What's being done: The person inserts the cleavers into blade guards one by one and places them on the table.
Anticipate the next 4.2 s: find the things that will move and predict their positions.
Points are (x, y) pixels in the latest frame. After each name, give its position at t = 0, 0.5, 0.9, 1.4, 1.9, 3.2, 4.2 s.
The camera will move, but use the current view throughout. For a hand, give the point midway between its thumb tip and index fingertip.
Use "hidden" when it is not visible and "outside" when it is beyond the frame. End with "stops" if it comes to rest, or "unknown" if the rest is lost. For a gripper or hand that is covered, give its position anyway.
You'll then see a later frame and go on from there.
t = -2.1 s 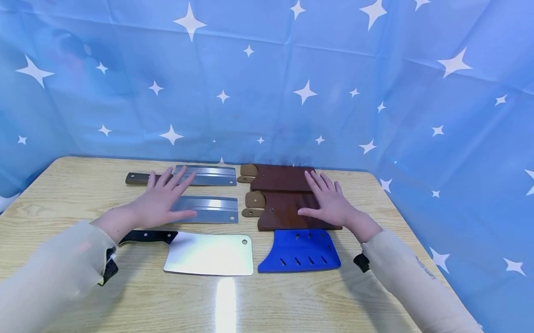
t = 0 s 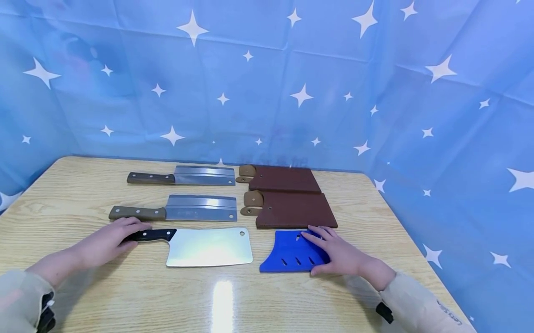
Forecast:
black-handled cleaver: (189, 244) (192, 235) (206, 200) (212, 197) (209, 198) (211, 201) (211, 222)
blue plastic blade guard: (302, 253) (306, 254) (301, 226) (296, 214) (296, 214) (295, 215) (295, 223)
left hand: (152, 235) (151, 229) (165, 205) (173, 200) (171, 201) (172, 207) (170, 221)
right hand: (312, 253) (320, 254) (318, 229) (314, 217) (313, 217) (312, 216) (314, 224)

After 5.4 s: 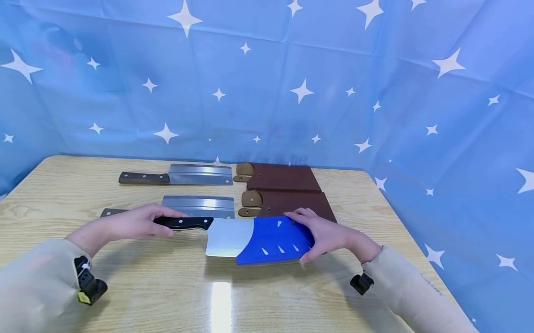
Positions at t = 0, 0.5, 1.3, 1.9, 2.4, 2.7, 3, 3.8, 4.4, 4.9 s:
black-handled cleaver: (226, 234) (236, 233) (237, 240) (237, 249) (236, 254) stops
blue plastic blade guard: (279, 240) (267, 238) (267, 244) (267, 254) (265, 258) stops
left hand: (188, 225) (200, 226) (197, 233) (196, 241) (192, 244) (187, 234) (181, 222) (148, 205) (144, 220) (141, 220)
right hand: (298, 237) (287, 235) (286, 241) (285, 253) (283, 259) (284, 253) (291, 233) (317, 207) stops

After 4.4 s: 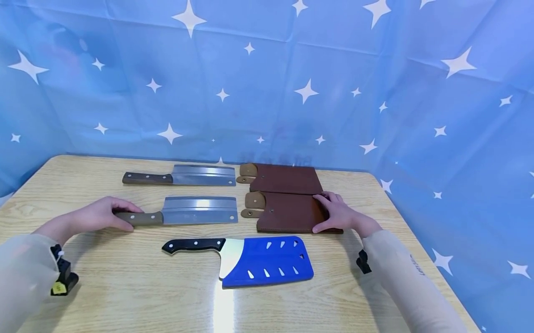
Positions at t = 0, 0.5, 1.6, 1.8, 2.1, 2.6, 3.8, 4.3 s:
cleaver with light wooden handle: (176, 213) (177, 211) (181, 214) (183, 207) (184, 204) (188, 205) (208, 203) (216, 201)
brown leather blade sheath: (294, 213) (294, 214) (297, 218) (297, 217) (294, 214) (290, 212) (279, 205) (279, 204)
left hand: (147, 221) (144, 220) (144, 221) (145, 216) (148, 211) (152, 212) (176, 208) (186, 206)
right hand: (320, 212) (321, 213) (322, 220) (322, 217) (321, 215) (317, 214) (307, 206) (307, 205)

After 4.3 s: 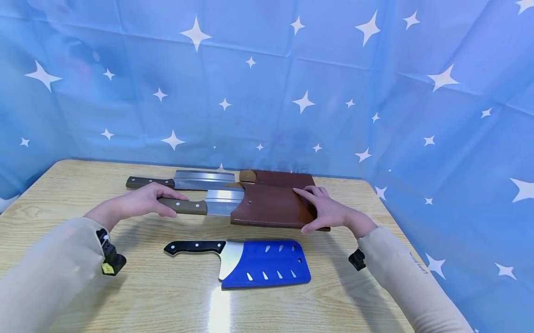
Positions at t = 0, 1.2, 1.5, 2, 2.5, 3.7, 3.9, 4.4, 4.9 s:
cleaver with light wooden handle: (218, 203) (220, 209) (218, 209) (221, 217) stops
brown leather blade sheath: (278, 206) (263, 209) (260, 210) (260, 218) (259, 219) stops
left hand: (188, 208) (213, 209) (216, 211) (219, 218) (219, 218) (182, 176) (177, 179) (165, 185) (164, 191)
right hand: (304, 208) (289, 211) (285, 212) (285, 218) (283, 220) (299, 181) (296, 180) (297, 184) (299, 188)

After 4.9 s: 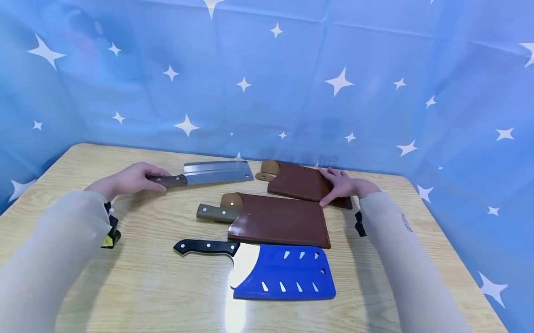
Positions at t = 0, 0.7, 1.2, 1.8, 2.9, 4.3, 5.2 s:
cleaver with dark wooden handle: (196, 175) (194, 176) (194, 168) (212, 175) (236, 179) (234, 176) (232, 176)
brown leather blade sheath: (305, 182) (308, 181) (309, 188) (304, 189) (290, 185) (275, 180) (268, 180)
left hand: (176, 183) (171, 184) (169, 176) (186, 181) (212, 183) (234, 178) (234, 176)
right hand: (326, 185) (334, 186) (334, 191) (330, 190) (317, 185) (300, 179) (291, 180)

